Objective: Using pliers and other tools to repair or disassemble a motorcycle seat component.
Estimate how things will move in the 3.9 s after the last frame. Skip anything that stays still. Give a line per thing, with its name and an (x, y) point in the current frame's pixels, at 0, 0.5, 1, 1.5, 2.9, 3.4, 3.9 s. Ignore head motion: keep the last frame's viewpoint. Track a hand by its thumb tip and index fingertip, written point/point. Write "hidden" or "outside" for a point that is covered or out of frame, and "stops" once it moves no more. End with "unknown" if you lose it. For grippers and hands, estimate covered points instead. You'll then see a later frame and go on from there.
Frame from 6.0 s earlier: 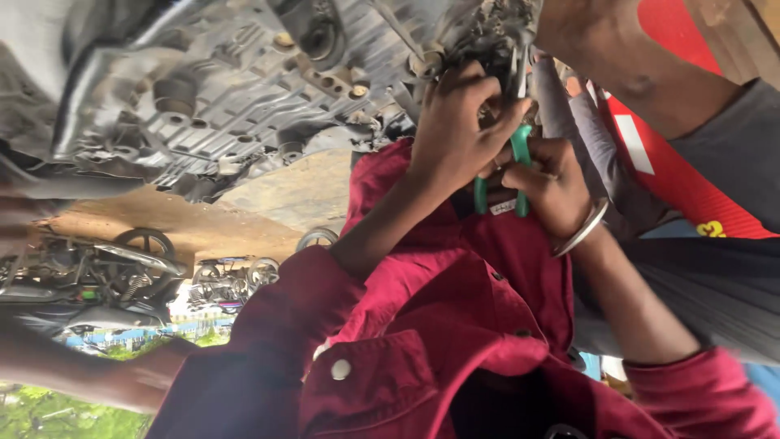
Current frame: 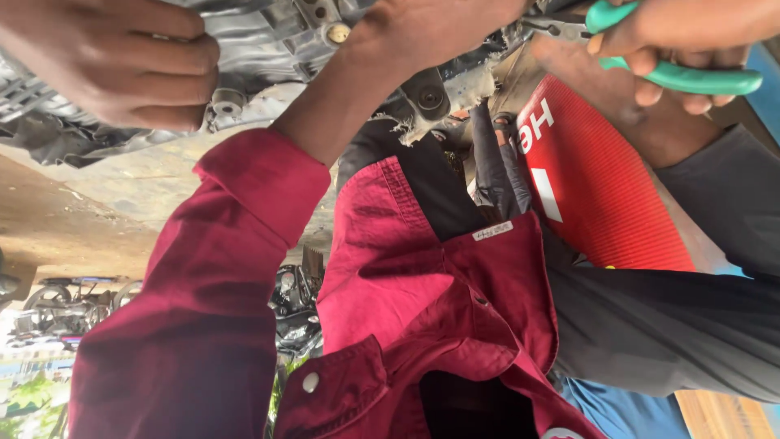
green-handled needle-nose pliers: (597, 34) (520, 87) (599, 90) (614, 23) (495, 17) (497, 13) (547, 8)
motorcycle seat with ribbed plastic base: hidden hidden (264, 43) (267, 37) (229, 4) outside outside
right hand: (604, 52)/(649, 75) (504, 88)/(504, 90) (567, 128)/(555, 121) (619, 57)/(610, 56) (501, 40)/(471, 56) (492, 26)/(459, 51) (551, 56)/(530, 74)

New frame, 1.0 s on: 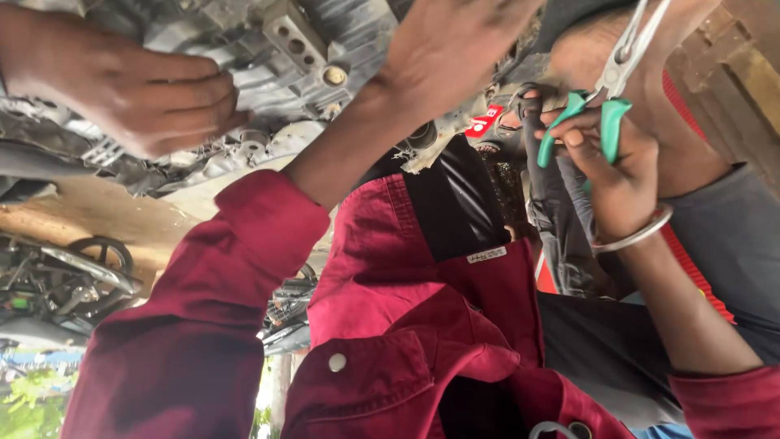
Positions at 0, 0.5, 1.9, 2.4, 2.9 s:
green-handled needle-nose pliers: (606, 93) (618, 20) (470, 31) (485, 24) (513, 20)
motorcycle seat with ribbed plastic base: (268, 73) (265, 69) (231, 44) outside outside
left hand: (480, 30)/outside (495, 89)/(507, 4) outside outside outside
right hand: (573, 135)/(560, 128) (626, 56)/(616, 56) (476, 54)/(452, 71) (479, 37)/(450, 65) (522, 67)/(501, 87)

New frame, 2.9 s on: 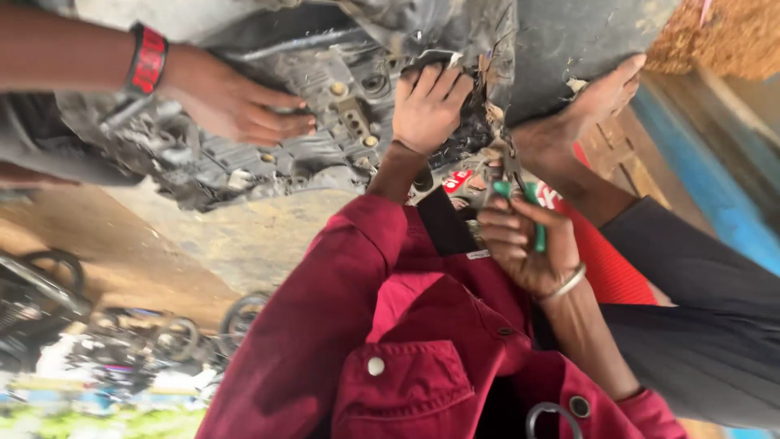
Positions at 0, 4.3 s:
green-handled needle-nose pliers: (514, 180) (490, 186)
right hand: (519, 204)/(507, 213) (489, 181)/(473, 188)

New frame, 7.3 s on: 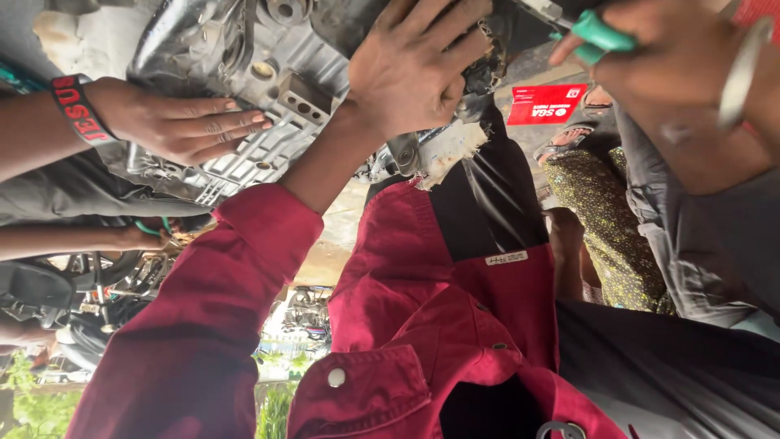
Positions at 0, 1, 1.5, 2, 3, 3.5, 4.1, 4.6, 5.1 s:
green-handled needle-nose pliers: (578, 28) (575, 28) hidden hidden (552, 36) (552, 26) (530, 37) outside (553, 18)
motorcycle seat with ribbed plastic base: (274, 104) (271, 100) (271, 100) (263, 96) (267, 85) (254, 92) (276, 80) (274, 74) (286, 87)
left hand: (440, 75)/(463, 51) (449, 67)/(460, 47) (445, 64)/(457, 43) (438, 72)/(459, 39) (432, 57)/(446, 40) (438, 58)/(452, 35) (436, 66)/(452, 41) (440, 39)/(453, 21) outside
right hand: (591, 65)/(574, 57) (595, 53)/(603, 47) unknown

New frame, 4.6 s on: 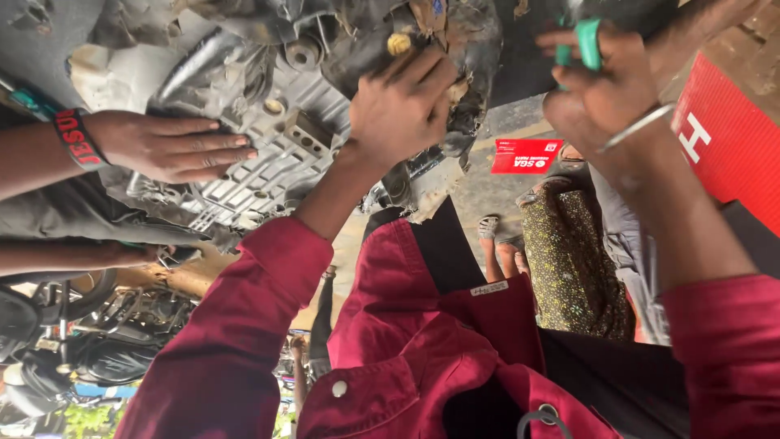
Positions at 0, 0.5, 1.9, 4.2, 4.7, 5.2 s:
green-handled needle-nose pliers: (575, 30) (529, 76) (516, 64) (530, 31) (517, 39) (509, 56)
motorcycle seat with ribbed plastic base: (286, 116) (294, 127) (300, 131) hidden hidden (296, 142)
left hand: (433, 91)/(444, 77) (392, 53)/(390, 58) (400, 55)/(416, 25) unknown
right hand: (558, 69)/(548, 46) (542, 115)/(541, 89) (529, 92)/(528, 65) (557, 36)/(542, 44) (522, 62)/(522, 69) (515, 70)/(516, 60)

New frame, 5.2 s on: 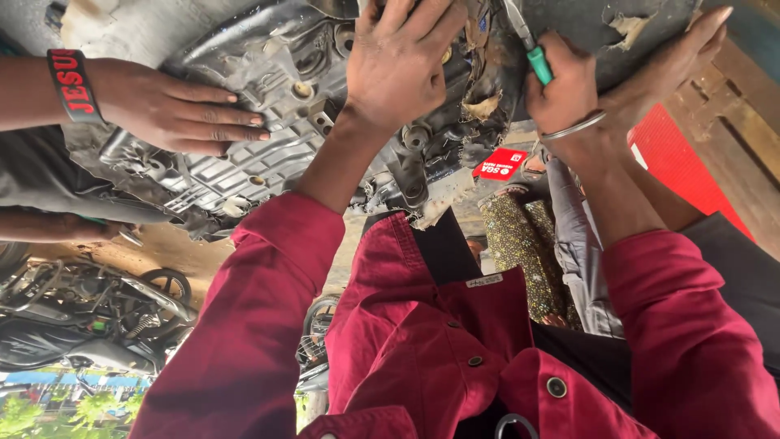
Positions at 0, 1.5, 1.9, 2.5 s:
green-handled needle-nose pliers: (531, 51) hidden outside outside
motorcycle seat with ribbed plastic base: (299, 110) (267, 113) (255, 100) (240, 65)
left hand: (420, 53)/(459, 2) (420, 42)/outside (463, 28)/outside outside

